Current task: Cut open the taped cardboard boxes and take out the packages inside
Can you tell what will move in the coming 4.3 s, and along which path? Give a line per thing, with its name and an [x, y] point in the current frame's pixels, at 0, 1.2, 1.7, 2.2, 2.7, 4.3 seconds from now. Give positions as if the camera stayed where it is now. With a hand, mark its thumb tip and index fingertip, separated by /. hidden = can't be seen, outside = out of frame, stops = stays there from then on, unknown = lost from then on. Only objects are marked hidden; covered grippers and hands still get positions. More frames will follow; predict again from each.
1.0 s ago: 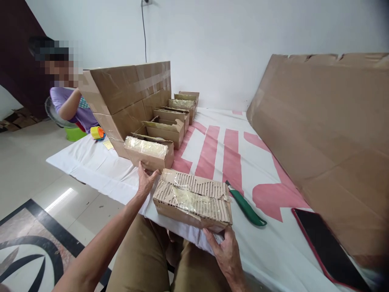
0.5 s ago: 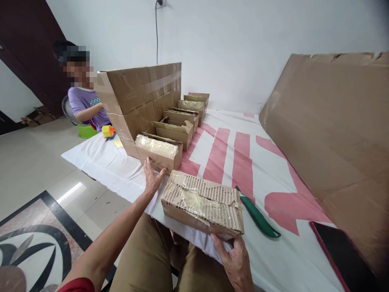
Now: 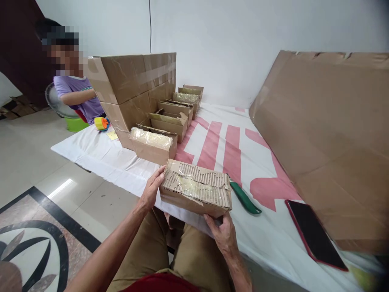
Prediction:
cardboard box with corrugated top flaps: [196, 188] [193, 195] stops
green utility knife: [244, 197] [257, 184] [193, 186] [198, 187] [203, 189] hidden
left hand: [161, 174]/[167, 167] [169, 182]/[173, 174] [169, 190]/[173, 173] [167, 189]/[172, 174] [173, 190]/[179, 190] [172, 190]/[178, 190]
right hand: [206, 212]/[213, 205] [262, 190]/[253, 186] [198, 188]/[193, 185] unknown

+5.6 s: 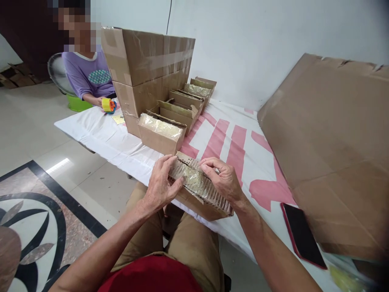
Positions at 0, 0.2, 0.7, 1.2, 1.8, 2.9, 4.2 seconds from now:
cardboard box with corrugated top flaps: [199, 187] [201, 188] [200, 189] [203, 189] [192, 186] [203, 191] [207, 191]
left hand: [180, 176]/[179, 159] [178, 171]/[177, 154] [183, 173]/[184, 166] [180, 176]/[181, 173] [179, 178]/[182, 173] [174, 198]/[181, 203] [187, 189]/[182, 195]
right hand: [203, 164]/[200, 169] [204, 163]/[201, 167] [201, 164]/[198, 169] [205, 161]/[203, 160] [194, 180]/[186, 174] [221, 168]/[214, 165] [244, 211]/[243, 214]

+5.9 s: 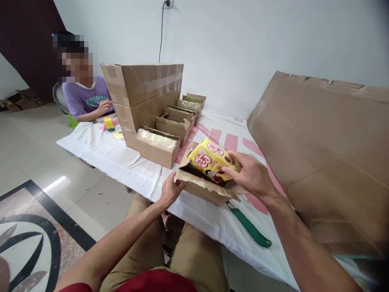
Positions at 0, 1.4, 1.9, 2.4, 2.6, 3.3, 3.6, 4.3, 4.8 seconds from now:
cardboard box with corrugated top flaps: [205, 183] [212, 176] stops
yellow snack box: [214, 161] [190, 112] [131, 165] [153, 159] [153, 159] [154, 157] [155, 154] [159, 148] [157, 149]
left hand: [184, 184]/[181, 175] [151, 123]/[154, 111] [119, 170]/[123, 162] [145, 160]/[145, 158] [144, 164]/[143, 159] [149, 160]/[144, 158] [150, 159]/[145, 157] [155, 153]/[150, 151] [154, 168]/[150, 158]
right hand: [224, 167]/[224, 157] [204, 131]/[214, 116] [151, 184]/[155, 167] [163, 170]/[165, 163] [164, 171]/[166, 166] [164, 167]/[166, 165] [165, 166]/[168, 164] [169, 159]/[171, 158] [162, 210]/[155, 204]

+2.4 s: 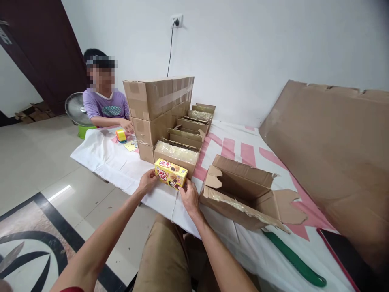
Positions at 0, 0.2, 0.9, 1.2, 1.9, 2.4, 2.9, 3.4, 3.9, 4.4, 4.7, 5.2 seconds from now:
cardboard box with corrugated top flaps: [243, 197] [243, 197] [243, 197] [243, 197] [243, 197] [243, 197] [242, 199] [235, 222] [218, 217] [219, 213] [209, 209] [166, 175]
yellow snack box: [171, 174] [170, 174] [171, 171] [172, 169] [175, 162] [174, 164] [174, 164] [174, 164] [174, 164] [174, 164] [174, 164] hidden
left hand: [161, 176]/[160, 172] [159, 179]/[157, 173] [164, 175]/[158, 172] [165, 174]/[159, 171] [169, 166]/[163, 164] [171, 184]/[165, 173] [212, 202]/[201, 179] [207, 230]/[190, 196] [191, 225]/[179, 202] [188, 216]/[180, 201] [179, 212]/[173, 199] [143, 172]/[141, 166]
right hand: [181, 187]/[182, 178] [181, 187]/[183, 181] [180, 183]/[182, 180] [181, 181]/[183, 178] [184, 173]/[187, 172] [188, 238]/[179, 229] [269, 235]/[276, 210] [262, 258]/[276, 222] [238, 249]/[256, 222] [246, 239]/[250, 217] [236, 233]/[241, 212] [181, 196]/[189, 177]

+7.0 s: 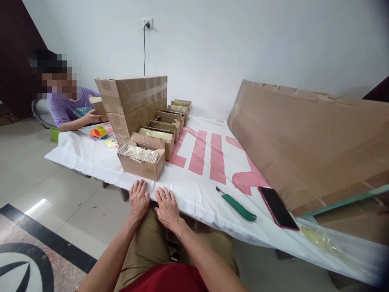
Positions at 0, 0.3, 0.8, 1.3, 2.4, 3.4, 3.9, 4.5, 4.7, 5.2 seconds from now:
green utility knife: [236, 205] [236, 205] [236, 205] [236, 205] [236, 205] [236, 205] [236, 205] [230, 201] [233, 206] [249, 185]
cardboard box with glossy taped top: [99, 108] [99, 108] [99, 108] [99, 108] [98, 145] [159, 183] [200, 168] [196, 165] stops
left hand: [145, 192]/[147, 183] [145, 192]/[147, 182] [144, 192]/[146, 182] [121, 181]/[124, 179] [85, 141]/[82, 145] [132, 206]/[127, 197] [181, 168]/[175, 167] [174, 168]/[169, 163] [174, 166]/[171, 165] [175, 165]/[173, 163]
right hand: [154, 208]/[154, 191] [158, 216]/[156, 196] [159, 211]/[156, 194] [158, 212]/[154, 197] [112, 179]/[115, 164] [189, 229]/[188, 207] [210, 198]/[212, 190] [228, 201]/[226, 195] [232, 205]/[231, 200] [247, 183]/[243, 187]

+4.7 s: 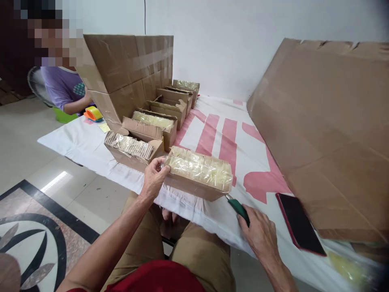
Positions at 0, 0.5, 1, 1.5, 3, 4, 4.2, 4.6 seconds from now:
green utility knife: [241, 212] [270, 197] [209, 160] [194, 155] [228, 163] [194, 156] [193, 156] [201, 157]
right hand: [241, 212]/[240, 205] [270, 198]/[261, 198] [213, 162]/[205, 160] [199, 156]/[196, 159] [230, 163]/[235, 169] [198, 155]/[200, 163] [197, 156]/[198, 164] [202, 157]/[210, 163]

